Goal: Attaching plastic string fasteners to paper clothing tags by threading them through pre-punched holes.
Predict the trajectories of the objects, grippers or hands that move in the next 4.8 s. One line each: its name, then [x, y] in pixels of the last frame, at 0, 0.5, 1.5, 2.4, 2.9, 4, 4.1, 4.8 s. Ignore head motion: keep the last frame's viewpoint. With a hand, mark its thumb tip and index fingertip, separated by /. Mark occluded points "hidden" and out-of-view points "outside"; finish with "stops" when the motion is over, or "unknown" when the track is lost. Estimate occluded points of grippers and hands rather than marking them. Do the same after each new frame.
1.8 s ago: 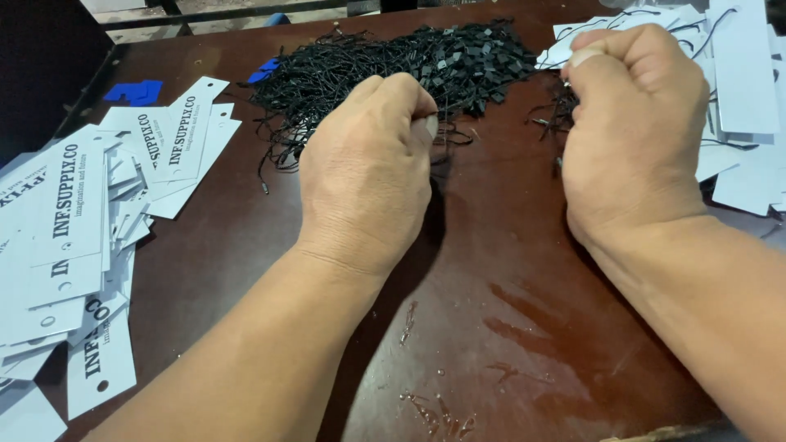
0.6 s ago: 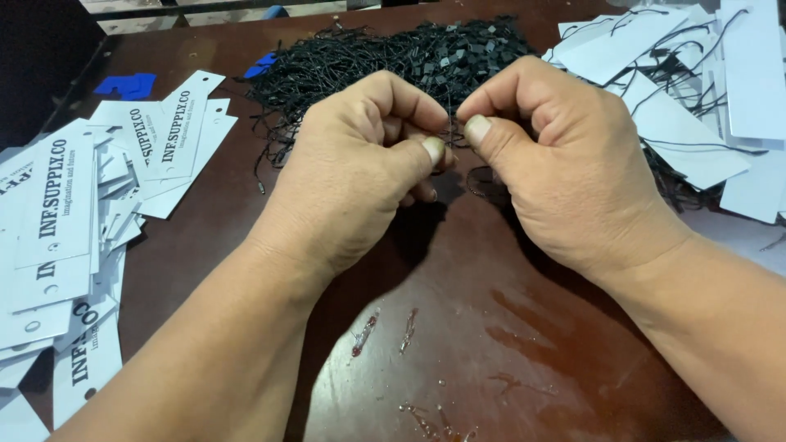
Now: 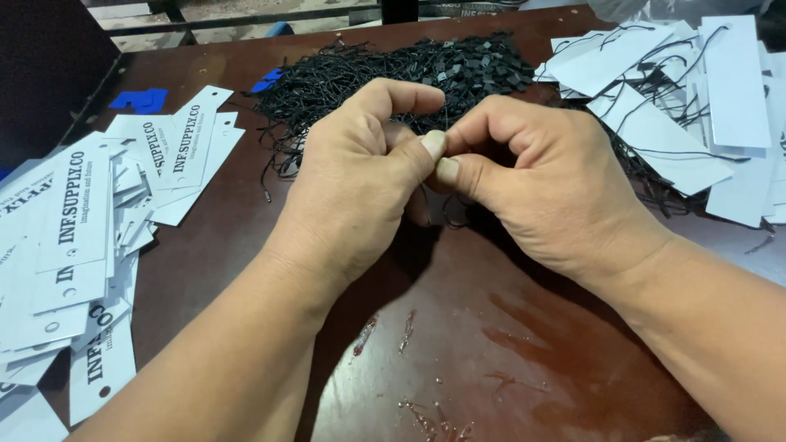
white paper clothing tag: [74, 206] [168, 191] [371, 158] [410, 186] [433, 220] [442, 227] [444, 225] [484, 211]
black string fastener: [440, 166] [461, 184] [452, 173] [461, 178] [457, 172] [450, 169] [452, 167] [433, 154]
left hand: [436, 140]/[445, 109] [151, 164]/[116, 149] [345, 182]/[361, 129] [392, 125]/[385, 113] [444, 155]/[468, 160] [431, 146]/[439, 172] [437, 139]/[433, 173] [390, 137]/[404, 167]
right hand: [428, 163]/[437, 165] [453, 147]/[460, 158] [442, 153]/[447, 160] [455, 134]/[468, 151] [447, 142]/[460, 159] [449, 145]/[454, 165] [445, 146]/[453, 165] [463, 145]/[453, 159]

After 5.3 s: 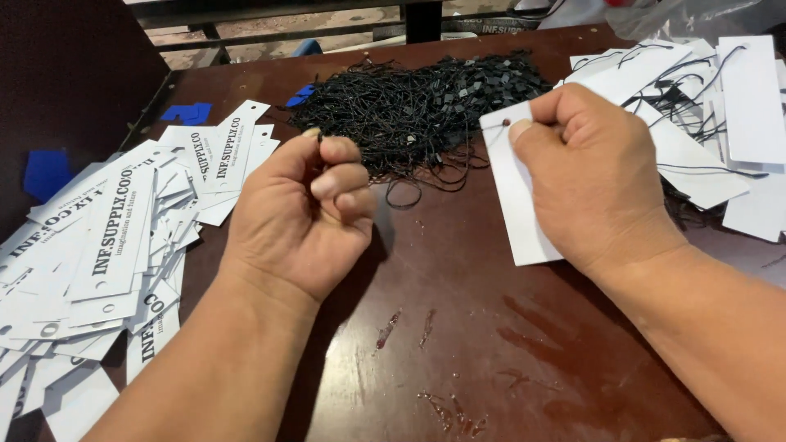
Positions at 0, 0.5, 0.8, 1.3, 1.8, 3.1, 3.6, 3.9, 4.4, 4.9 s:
white paper clothing tag: [521, 187] [567, 145] [574, 136] [655, 90] [675, 116] [659, 125] stops
black string fastener: [411, 131] [560, 97] [570, 126] [645, 75] hidden [628, 105] stops
black string fastener: hidden hidden hidden hidden hidden hidden [472, 125] [497, 129] [513, 151] [472, 136]
left hand: [335, 134]/[328, 137] [447, 190]/[431, 220] [498, 226]/[497, 224] [424, 176]/[423, 167] [422, 181]/[427, 177] [423, 180]/[408, 158] [425, 182]/[413, 157] [427, 179]/[417, 157] [467, 161]/[477, 166] [426, 144]/[433, 166]
right hand: [524, 127]/[522, 145] [595, 98]/[601, 102] [608, 88]/[617, 97] [690, 40]/[704, 35] [773, 13]/[781, 40] [479, 125]/[464, 100] [478, 109]/[484, 122] [513, 104]/[513, 118] [518, 104]/[524, 128] [515, 128]/[505, 136]

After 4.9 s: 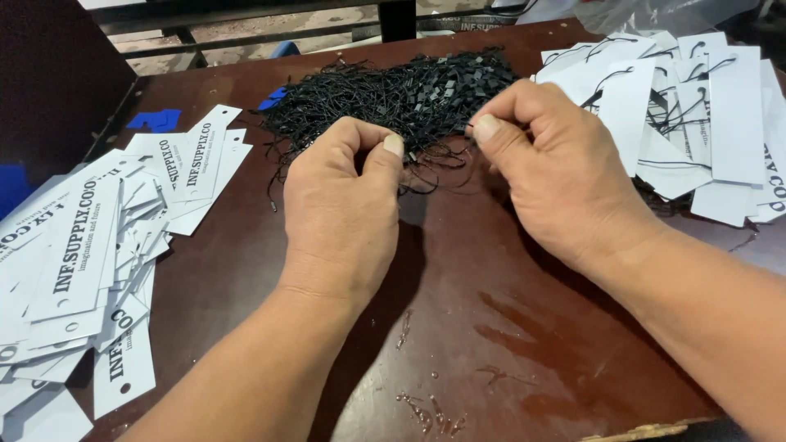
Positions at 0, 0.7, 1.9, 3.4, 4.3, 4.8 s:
black string fastener: [440, 133] [444, 121] [414, 173] [435, 169] [427, 181] [425, 183]
left hand: [395, 142]/[403, 164] [395, 157]/[404, 166] [400, 141]/[412, 110] [442, 175]/[453, 171] [425, 154]/[412, 178] [423, 152]/[408, 178]
right hand: [483, 123]/[474, 132] [487, 95]/[480, 112] [404, 171]/[402, 173] [425, 133]/[432, 133] unknown

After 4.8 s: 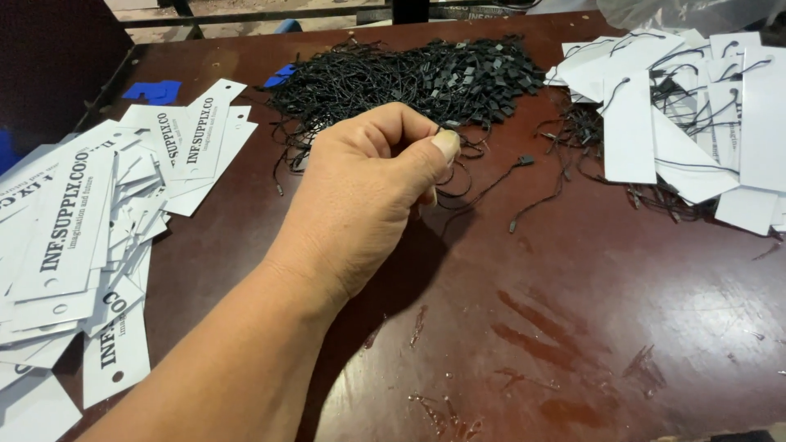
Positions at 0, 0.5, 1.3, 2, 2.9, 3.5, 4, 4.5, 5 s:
white paper clothing tag: [66, 225] [66, 225] [24, 188] outside [471, 191] [470, 214] [485, 229] [487, 237] [510, 251]
black string fastener: [454, 176] [466, 173] [501, 157] [489, 171] [500, 159] [485, 173] [481, 166] [471, 178] [462, 181]
left hand: [454, 142]/[437, 170] [464, 145]/[463, 181] [127, 181]/[61, 208] [13, 103]/[12, 117] [434, 217]/[451, 162] [438, 179]/[453, 148] [485, 171]/[493, 174] [454, 165]/[470, 166] [460, 163]/[465, 177]
right hand: [715, 33]/[682, 19] [475, 96]/[457, 94] [510, 129]/[506, 119] [497, 141]/[488, 141] [497, 122]/[504, 134] [491, 143]/[490, 157] [479, 153]/[486, 163] [469, 161]/[476, 174] [458, 165]/[464, 182]

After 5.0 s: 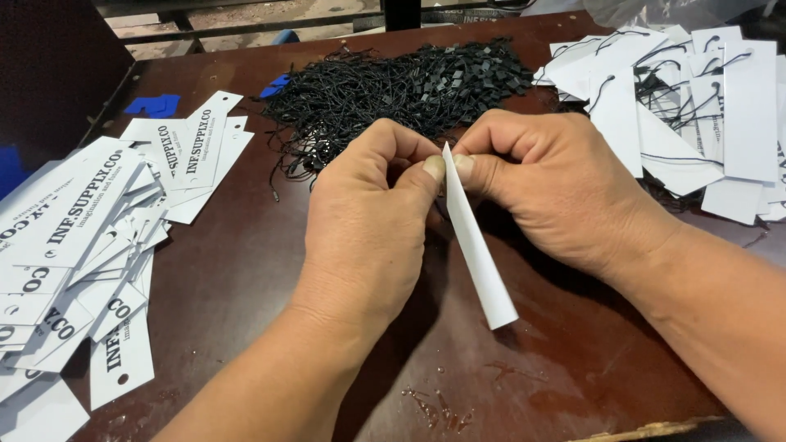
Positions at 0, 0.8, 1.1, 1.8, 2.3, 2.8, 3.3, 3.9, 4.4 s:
white paper clothing tag: [476, 239] [501, 235] [513, 219] [502, 184] [507, 171] [529, 111] [620, 54] [653, 58] [686, 63]
black string fastener: [442, 178] [451, 165] [449, 153] [416, 128] [386, 110] [512, 58] [595, 19] [615, 33] [639, 50]
left hand: [439, 160]/[444, 174] [449, 156]/[449, 169] [437, 157]/[431, 174] [315, 134]/[338, 127] [282, 107]/[273, 122] [367, 155]/[372, 177] [370, 156]/[378, 170] [359, 166]/[377, 173] [368, 165]/[375, 174]
right hand: [438, 163]/[445, 180] [443, 156]/[454, 172] [464, 148]/[446, 173] [494, 122]/[499, 155] [517, 133]/[510, 83] [530, 130]/[535, 69] [617, 79]/[645, 4] [615, 75]/[602, 24] [434, 165]/[427, 160]

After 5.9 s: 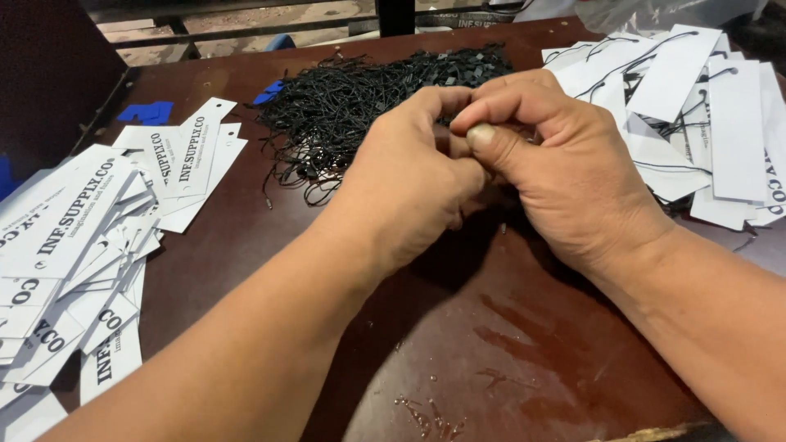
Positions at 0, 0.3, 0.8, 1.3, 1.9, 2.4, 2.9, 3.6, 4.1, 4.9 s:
white paper clothing tag: [64, 212] [64, 212] [64, 212] [64, 212] [64, 212] [64, 212] [81, 183] [29, 141] [154, 126] [417, 118]
black string fastener: [473, 141] [483, 118] [367, 158] [430, 182] [430, 182] [457, 170] [457, 176] [457, 174] [460, 171] [476, 165]
left hand: [479, 167]/[492, 120] [421, 148]/[433, 159] [336, 141]/[352, 141] [421, 166]/[438, 119] [424, 171]/[453, 133] [337, 110]/[342, 92] [113, 198]/[66, 211] [38, 135]/[8, 156] [166, 175]/[168, 122] [407, 115]/[403, 82]
right hand: [471, 135]/[463, 124] [541, 92]/[537, 85] [535, 117]/[515, 94] [430, 184]/[428, 173] [428, 189]/[432, 194] [463, 144]/[468, 163] [458, 154]/[464, 172] [459, 154]/[466, 172] [465, 149]/[469, 169] [466, 135]/[477, 158]

